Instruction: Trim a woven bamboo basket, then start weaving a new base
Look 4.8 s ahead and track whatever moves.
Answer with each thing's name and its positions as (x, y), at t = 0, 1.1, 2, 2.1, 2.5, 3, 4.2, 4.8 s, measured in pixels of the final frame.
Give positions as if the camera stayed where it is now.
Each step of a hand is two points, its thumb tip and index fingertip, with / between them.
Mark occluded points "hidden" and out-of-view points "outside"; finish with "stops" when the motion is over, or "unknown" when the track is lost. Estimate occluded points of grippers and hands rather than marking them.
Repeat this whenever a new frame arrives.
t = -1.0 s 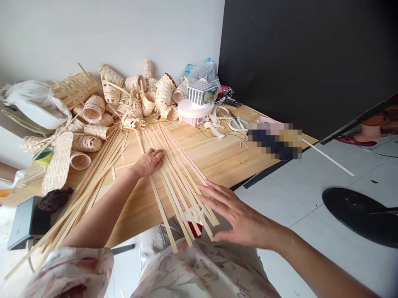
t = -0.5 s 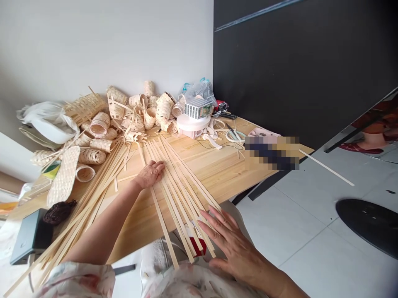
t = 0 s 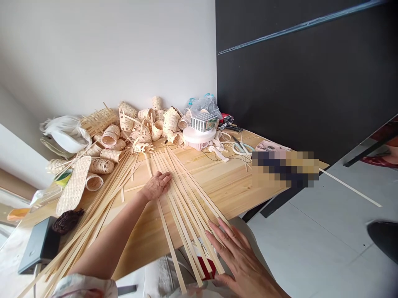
left hand: (167, 184)/(173, 179) (170, 184)/(176, 180) (169, 185)/(177, 180) (170, 185)/(177, 180) (170, 184)/(176, 180) (170, 185)/(177, 180) (167, 185)/(168, 174) (149, 191)/(156, 184)
right hand: (219, 262)/(204, 233) (190, 205)/(180, 191) (187, 191)/(177, 183) (188, 191)/(177, 183) (190, 190)/(179, 183) (188, 189)/(178, 183) (168, 182)/(163, 181) (168, 184)/(164, 184)

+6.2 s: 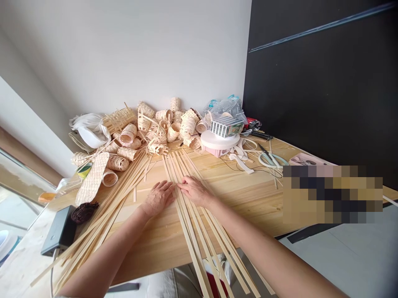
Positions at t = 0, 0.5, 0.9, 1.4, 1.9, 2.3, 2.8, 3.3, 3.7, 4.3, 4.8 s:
left hand: (174, 196)/(176, 187) (174, 197)/(175, 185) (174, 202)/(177, 191) (173, 200)/(177, 190) (174, 199)/(177, 190) (177, 194)/(179, 182) (177, 193)/(177, 182) (177, 188)/(178, 181) (182, 177)/(187, 171) (186, 180)/(191, 179) (189, 185)/(192, 180)
right hand: (181, 189)/(177, 188) (181, 188)/(178, 188) (182, 189)/(178, 189) (182, 189)/(177, 188) (182, 189)/(176, 187) (181, 189)/(178, 190) (182, 188)/(180, 190) (181, 188)/(177, 189) (181, 188)/(177, 189) (183, 190)/(179, 191) (202, 200)/(192, 189)

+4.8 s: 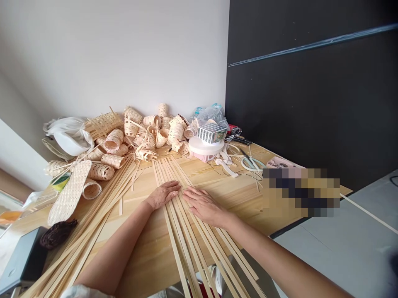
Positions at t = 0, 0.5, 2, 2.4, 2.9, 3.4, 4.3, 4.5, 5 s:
right hand: (191, 208)/(182, 197) (187, 209)/(180, 197) outside/(247, 245) (247, 290)/(238, 237) outside/(237, 244) (239, 294)/(230, 242) outside/(225, 248) outside/(225, 246) outside/(209, 260)

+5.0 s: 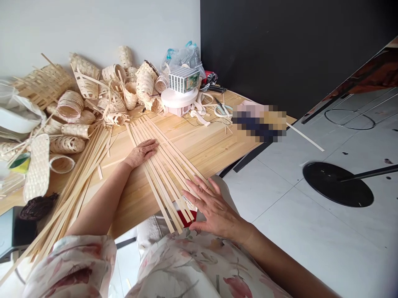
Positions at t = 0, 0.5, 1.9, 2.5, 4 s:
right hand: (188, 228)/(181, 192) (178, 237)/(170, 200) (176, 227)/(168, 200) (177, 238)/(170, 200) (181, 224)/(176, 197)

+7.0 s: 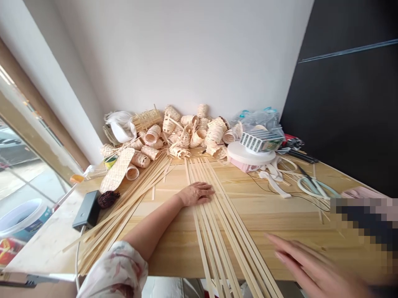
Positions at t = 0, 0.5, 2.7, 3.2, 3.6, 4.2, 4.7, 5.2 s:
set of flat bamboo strips: (215, 217) hidden (218, 222) (217, 222) (217, 220) (217, 217) (216, 215) (222, 212)
single long bamboo strip: hidden hidden (199, 183) outside outside (230, 244) (232, 249) (235, 249)

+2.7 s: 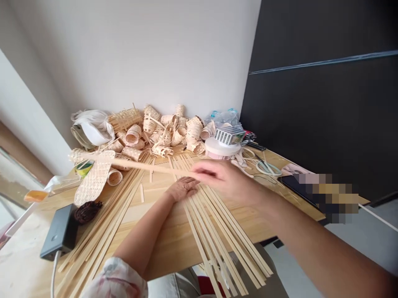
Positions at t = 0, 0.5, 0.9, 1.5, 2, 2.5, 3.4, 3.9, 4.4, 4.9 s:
set of flat bamboo strips: (206, 211) (206, 211) (206, 210) (206, 207) (205, 205) (210, 201) (205, 209) (209, 208) (214, 206) (217, 205)
single long bamboo strip: (196, 174) (394, 295) (323, 264) (221, 227) (222, 231) (225, 230) (348, 277) (275, 250) (275, 242) (291, 258)
left hand: (197, 191)/(201, 182) (198, 190)/(203, 185) (198, 189)/(203, 185) (198, 191)/(203, 186) (199, 191)/(204, 186) (205, 190)/(211, 180) (207, 191)/(212, 182) unknown
right hand: (193, 175)/(189, 181) (390, 294)/outside (328, 263)/(318, 275) (213, 223)/(195, 218) (207, 237)/(193, 225) (208, 236)/(193, 225) (348, 268)/(318, 273) (281, 257)/(266, 254) (284, 250)/(270, 245) (297, 267)/(280, 265)

